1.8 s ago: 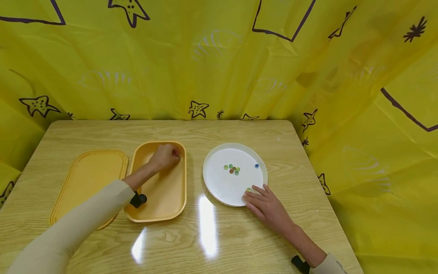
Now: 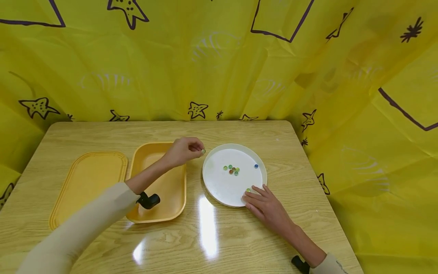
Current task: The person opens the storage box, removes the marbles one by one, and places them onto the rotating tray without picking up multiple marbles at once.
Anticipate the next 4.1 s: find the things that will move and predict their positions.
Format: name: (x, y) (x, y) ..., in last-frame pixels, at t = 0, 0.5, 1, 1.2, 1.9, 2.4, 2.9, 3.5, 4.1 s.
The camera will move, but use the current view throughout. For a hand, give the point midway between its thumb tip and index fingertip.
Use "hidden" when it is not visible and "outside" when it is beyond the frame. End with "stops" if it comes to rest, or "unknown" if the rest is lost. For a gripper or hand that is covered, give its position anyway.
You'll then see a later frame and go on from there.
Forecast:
green glass marble: (204, 151) (218, 157) (225, 156) (225, 156) (229, 160) (228, 162) stops
left hand: (206, 153) (220, 158) (228, 158) (228, 158) (231, 162) (230, 164) (230, 164) (231, 165) (227, 157)

